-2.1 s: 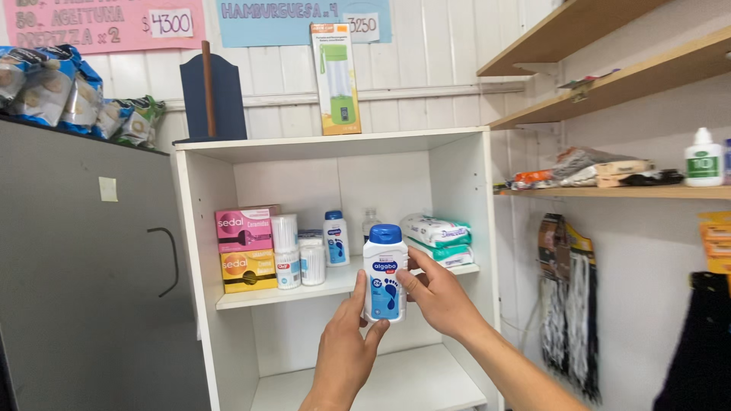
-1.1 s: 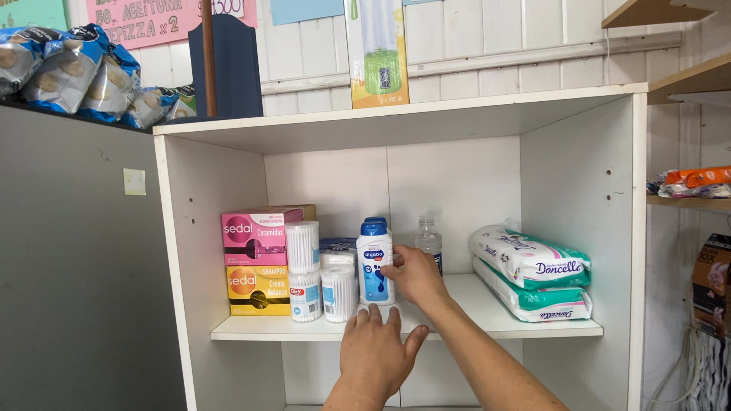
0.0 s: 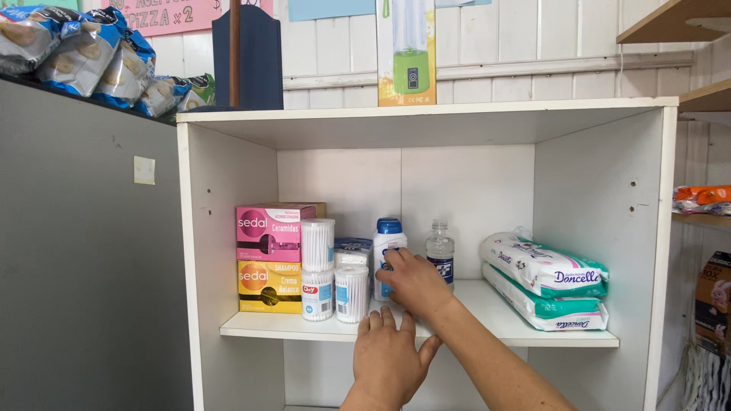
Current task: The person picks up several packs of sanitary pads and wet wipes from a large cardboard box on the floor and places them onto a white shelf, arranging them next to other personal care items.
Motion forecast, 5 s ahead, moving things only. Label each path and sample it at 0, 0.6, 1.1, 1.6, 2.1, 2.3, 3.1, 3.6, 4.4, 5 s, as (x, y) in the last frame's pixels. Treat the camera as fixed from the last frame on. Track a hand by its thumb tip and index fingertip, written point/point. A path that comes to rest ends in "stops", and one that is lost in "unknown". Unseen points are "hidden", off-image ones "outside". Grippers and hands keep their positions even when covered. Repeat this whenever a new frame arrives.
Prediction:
right hand: (402, 288)/(391, 281) (394, 293)/(382, 287) (399, 300)/(389, 299) (397, 302)/(386, 296) (401, 304)/(379, 294) (404, 303)/(378, 293) (391, 294)/(397, 279) (393, 299)/(389, 282) stops

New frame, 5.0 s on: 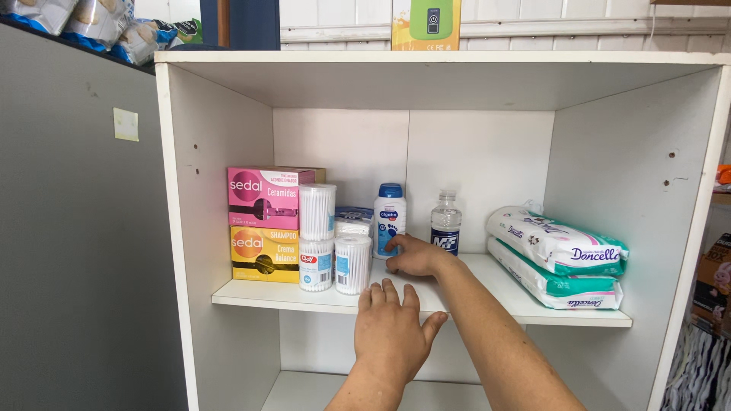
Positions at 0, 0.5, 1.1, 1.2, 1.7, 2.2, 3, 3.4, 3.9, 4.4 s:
left hand: (442, 314)/(406, 286) (442, 313)/(405, 283) outside outside unknown

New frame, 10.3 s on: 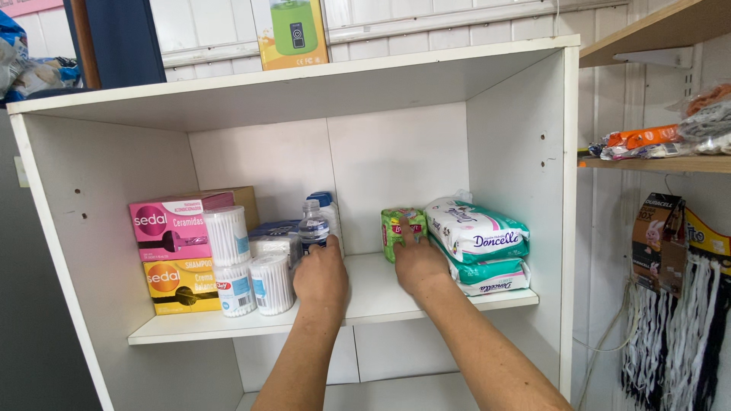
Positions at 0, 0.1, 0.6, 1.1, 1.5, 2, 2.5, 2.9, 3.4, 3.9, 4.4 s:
left hand: (329, 264)/(329, 247) (334, 264)/(332, 250) outside outside outside unknown
right hand: (412, 264)/(400, 248) (412, 263)/(401, 247) outside unknown

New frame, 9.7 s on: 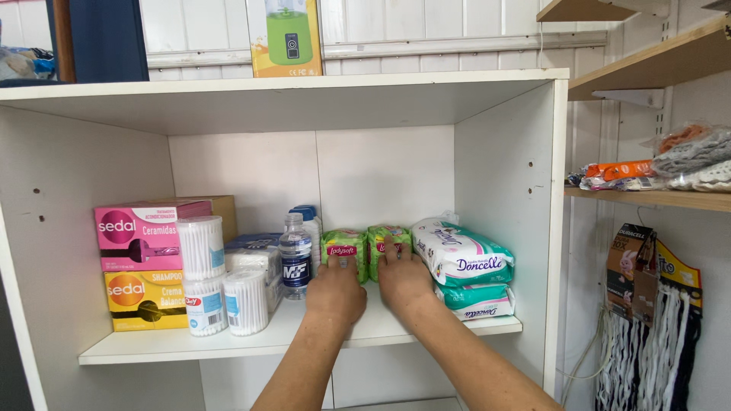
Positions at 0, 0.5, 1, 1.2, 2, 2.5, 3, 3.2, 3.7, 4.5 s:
green Ladysoft sanitary pad pack: (388, 249) (412, 255) hidden hidden hidden hidden hidden hidden hidden hidden
green Ladysoft sanitary pad pack: (343, 253) (363, 259) hidden hidden hidden hidden hidden hidden hidden hidden
left hand: (356, 288)/(349, 261) outside unknown
right hand: (397, 279)/(386, 259) outside unknown

